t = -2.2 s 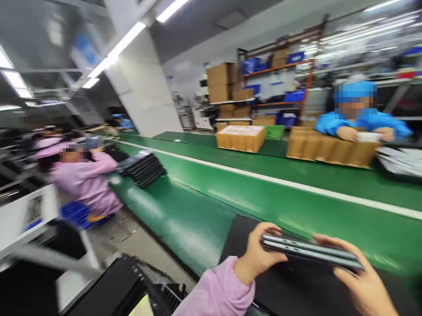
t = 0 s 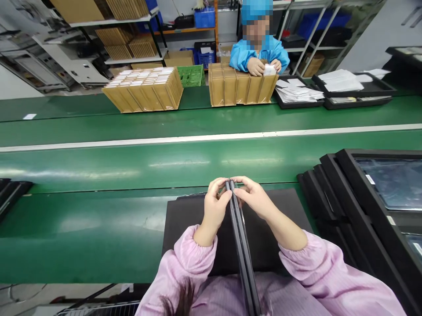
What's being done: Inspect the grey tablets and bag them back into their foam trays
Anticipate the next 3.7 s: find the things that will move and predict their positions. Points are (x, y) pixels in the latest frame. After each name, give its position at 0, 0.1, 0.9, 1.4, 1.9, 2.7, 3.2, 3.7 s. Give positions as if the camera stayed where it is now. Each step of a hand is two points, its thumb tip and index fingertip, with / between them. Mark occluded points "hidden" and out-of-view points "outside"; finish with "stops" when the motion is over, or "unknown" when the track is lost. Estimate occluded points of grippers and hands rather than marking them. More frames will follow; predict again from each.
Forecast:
grey tablet: (241, 246) (241, 244) (241, 239) (242, 241) (243, 246) (249, 237) (256, 226) (271, 214)
grey tablet: (247, 244) (246, 242) (246, 238) (248, 241) (249, 244) (259, 236) (265, 223) (286, 209)
left hand: (229, 192)/(228, 182) (229, 192)/(228, 182) (235, 198)/(230, 181) (239, 206)/(231, 179) (236, 249)/(232, 215) (228, 177)/(242, 179) (231, 173)/(242, 171) (254, 166)/(254, 168)
right hand: (233, 191)/(230, 182) (233, 191)/(231, 184) (236, 198)/(231, 183) (238, 205)/(230, 181) (248, 239)/(239, 211) (240, 183)/(239, 178) unknown

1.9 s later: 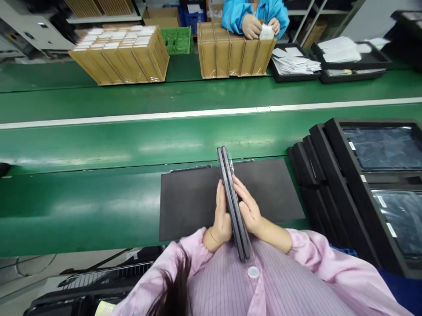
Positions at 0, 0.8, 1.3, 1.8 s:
grey tablet: (231, 204) (237, 193) (243, 184) (258, 173)
grey tablet: (237, 202) (245, 192) (252, 181) (272, 167)
left hand: (225, 207)/(221, 179) (217, 139)/(231, 142) (220, 136)/(231, 135) (243, 127)/(243, 133)
right hand: (236, 197)/(228, 175) (228, 144)/(227, 139) unknown

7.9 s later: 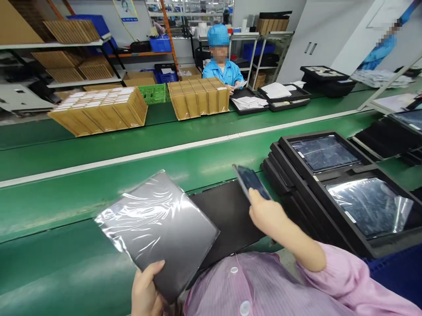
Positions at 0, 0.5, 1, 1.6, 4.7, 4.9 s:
grey tablet: (160, 233) (203, 218) (227, 212) (215, 223) (318, 149) (318, 149)
grey tablet: (253, 185) (358, 200) stops
clear plastic film: (155, 228) (203, 215) hidden hidden hidden hidden
left hand: (166, 259)/(157, 258) (198, 253)/(195, 230) (214, 258)/(212, 239) (203, 228)/(193, 212) (179, 200)/(177, 196) (163, 250)/(160, 240)
right hand: (254, 210)/(249, 194) (230, 204)/(245, 211) unknown

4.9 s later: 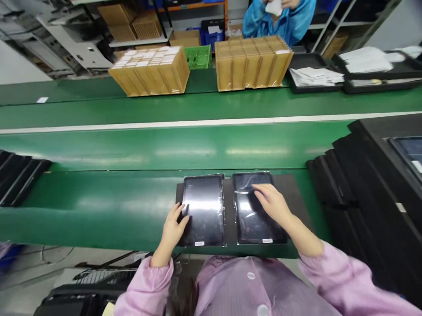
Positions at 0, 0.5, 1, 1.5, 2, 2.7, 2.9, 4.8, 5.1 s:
grey tablet: (204, 210) (204, 210) (204, 210) (204, 210) (204, 210) (204, 210) (204, 210) (200, 211) (200, 227)
clear plastic film with label: (204, 210) (204, 210) (177, 190) (198, 207) (203, 209) (203, 200) (203, 200) hidden hidden
clear plastic film with label: (258, 208) (258, 208) (258, 208) (258, 208) (258, 208) (258, 208) (256, 237) hidden hidden
left hand: (186, 215)/(185, 205) (189, 250)/(190, 245) (155, 202)/(156, 208) (185, 249)/(192, 247) (217, 209)/(213, 197) (239, 216)/(235, 196) (236, 214)/(239, 212) (184, 237)/(181, 220) (182, 229)/(176, 216)
right hand: (256, 192)/(250, 188) (221, 179)/(221, 174) (241, 201)/(243, 199) (198, 228)/(194, 220) (243, 216)/(243, 204) (264, 178)/(261, 180) (281, 243)/(270, 248) unknown

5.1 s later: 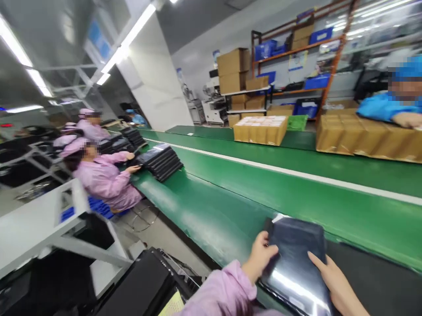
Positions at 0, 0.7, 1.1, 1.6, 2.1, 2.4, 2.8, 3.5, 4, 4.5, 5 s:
grey tablet: (295, 263) (337, 266) (340, 265) (344, 270) (332, 259) (335, 263) (332, 250) (329, 242) (331, 246) (331, 255) (344, 266)
grey tablet: hidden (337, 259) (339, 259) (342, 264) (357, 271) (346, 268) (339, 253) (336, 245) (338, 249) (339, 260) (357, 270)
left hand: (279, 250)/(270, 234) (312, 260)/(307, 245) (315, 261)/(308, 244) (314, 268)/(308, 248) (311, 214)/(312, 220) (331, 217)/(329, 207) (328, 211)/(329, 205) (329, 215)/(327, 204) (332, 219)/(328, 202) (324, 259)/(320, 234) (339, 207)/(354, 201)
right hand: (306, 253)/(306, 252) (371, 287)/(369, 274) (373, 289)/(370, 274) (379, 298)/(377, 280) (340, 258)/(348, 238) (332, 243)/(337, 237) (332, 210)/(330, 205) (332, 215)/(330, 205) (331, 223)/(328, 201) (343, 259)/(334, 236) (350, 216)/(345, 202)

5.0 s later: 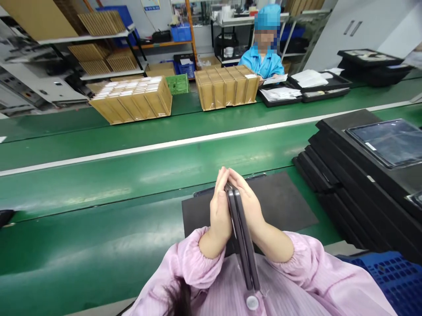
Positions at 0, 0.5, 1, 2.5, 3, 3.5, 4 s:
grey tablet: (240, 239) (235, 211) (234, 203) (246, 186) (246, 189) (240, 190) (230, 202)
grey tablet: (247, 237) (241, 209) (242, 201) (253, 182) (252, 185) (248, 187) (237, 199)
left hand: (219, 191)/(229, 172) (214, 169)/(227, 167) (216, 161)/(227, 169) (222, 158)/(225, 170) (224, 162)/(229, 171) (215, 161)/(221, 170) (200, 170)/(213, 174)
right hand: (231, 185)/(226, 170) (223, 170)/(220, 167) (226, 170)/(228, 164) (251, 190)/(245, 188) (251, 196)/(260, 201) (242, 184)/(244, 196) (230, 227)/(226, 216)

